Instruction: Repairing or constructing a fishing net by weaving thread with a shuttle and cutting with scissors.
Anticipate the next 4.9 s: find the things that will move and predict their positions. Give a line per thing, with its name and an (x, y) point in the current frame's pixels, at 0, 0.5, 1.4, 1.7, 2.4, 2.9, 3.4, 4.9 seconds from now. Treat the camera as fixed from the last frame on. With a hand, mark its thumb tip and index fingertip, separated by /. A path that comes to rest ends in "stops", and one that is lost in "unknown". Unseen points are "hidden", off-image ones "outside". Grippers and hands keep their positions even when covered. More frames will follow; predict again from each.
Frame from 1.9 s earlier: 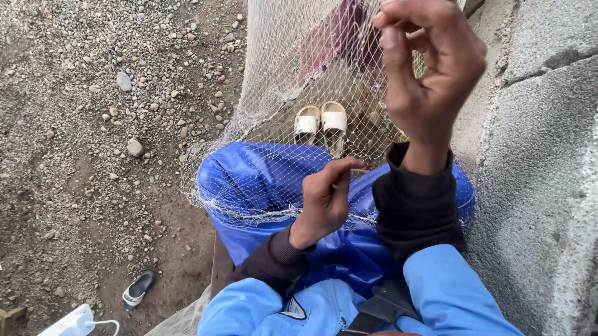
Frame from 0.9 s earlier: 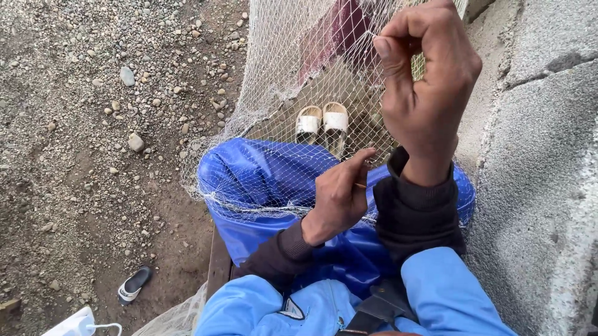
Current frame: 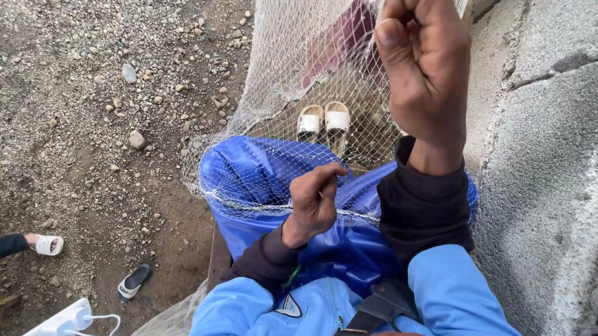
white mesh fishing net: (316, 107) (312, 108) (325, 107) (327, 109) (331, 110) (331, 113) (332, 115) (321, 119)
brown wooden netting shuttle: (352, 207) (346, 222) (274, 194) (273, 194) hidden hidden hidden hidden
left hand: (335, 179)/(346, 171) (360, 197)/(371, 188) (273, 188)/(280, 189) (269, 188)/(276, 188) (319, 177)/(330, 170) (342, 207)/(357, 198) (335, 212)/(347, 208) (324, 220)/(329, 200)
right hand: (380, 19)/(380, 33) (371, 41)/(395, 25) (364, 20)/(372, 33) (364, 20)/(372, 34) (369, 25)/(386, 26) (356, 43)/(351, 58) (365, 23)/(366, 36) (378, 64)/(370, 66)

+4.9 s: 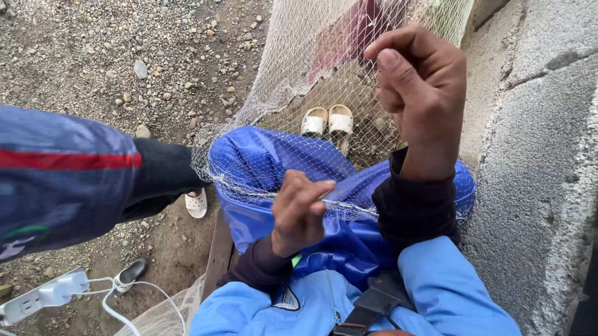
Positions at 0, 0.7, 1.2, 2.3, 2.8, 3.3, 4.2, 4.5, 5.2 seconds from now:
white mesh fishing net: (327, 105) (339, 90) (328, 101) (336, 108) (335, 108) (326, 98) (345, 100) stops
brown wooden netting shuttle: hidden (355, 104) (411, 83) (369, 100) (335, 106) (357, 101) (362, 109) (363, 114) (362, 118)
green-handled scissors: (296, 259) (296, 259) (296, 259) (289, 255) (285, 230) (274, 114) (323, 13) stops
left hand: (326, 204)/(331, 187) (337, 142)/(322, 98) (259, 226)/(258, 224) (276, 264)/(284, 252) (292, 240)/(298, 210) (297, 132)/(302, 93) (299, 28)/(323, 29) (289, 25)/(331, 4) (288, 12)/(326, 11)
right hand: (382, 53)/(375, 55) (370, 75)/(366, 79) (419, 47)/(414, 49) (377, 70)/(372, 68) (352, 80)/(344, 70) (370, 70)/(362, 65) (372, 79)/(364, 76) (370, 81)/(364, 78) (371, 85)/(362, 81)

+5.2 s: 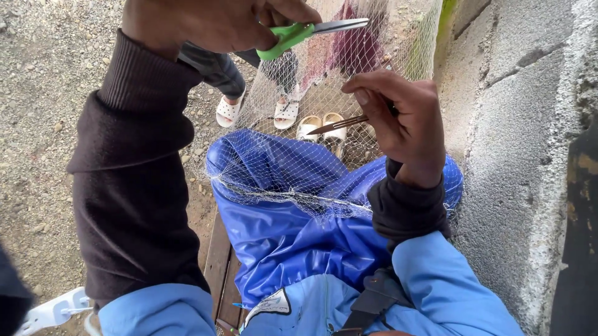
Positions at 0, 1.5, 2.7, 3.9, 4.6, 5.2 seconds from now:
white mesh fishing net: (332, 105) (336, 111) (335, 114) (338, 102) (295, 87) (348, 113)
brown wooden netting shuttle: (349, 122) (409, 66) (340, 21) (341, 30) (402, 33) hidden
green-handled scissors: (308, 30) (333, 9) (295, 83) (294, 70) (307, 114) (327, 153)
left hand: (278, 34)/(311, 32) (324, 12)/outside (317, 98)/(295, 63) (308, 109)/(314, 62) (320, 149)/(330, 107) (332, 184)/(346, 149)
right hand: (355, 93)/(347, 89) (427, 79)/(388, 67) outside/(366, 17) outside (355, 20)/(379, 18) (429, 37)/(421, 73)

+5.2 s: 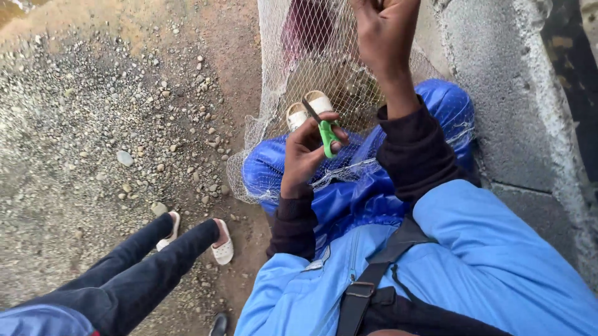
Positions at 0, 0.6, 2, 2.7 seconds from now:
white mesh fishing net: (322, 84) (335, 79) (339, 88) (338, 94)
green-handled scissors: (323, 126) (316, 75) (314, 41) (315, 50)
left hand: (341, 148)/(337, 114) (334, 96)/(328, 59) (324, 71)/(330, 23) (324, 77)/(330, 35)
right hand: outside/(364, 17) outside/(357, 19) outside/(350, 20) outside/(359, 25)

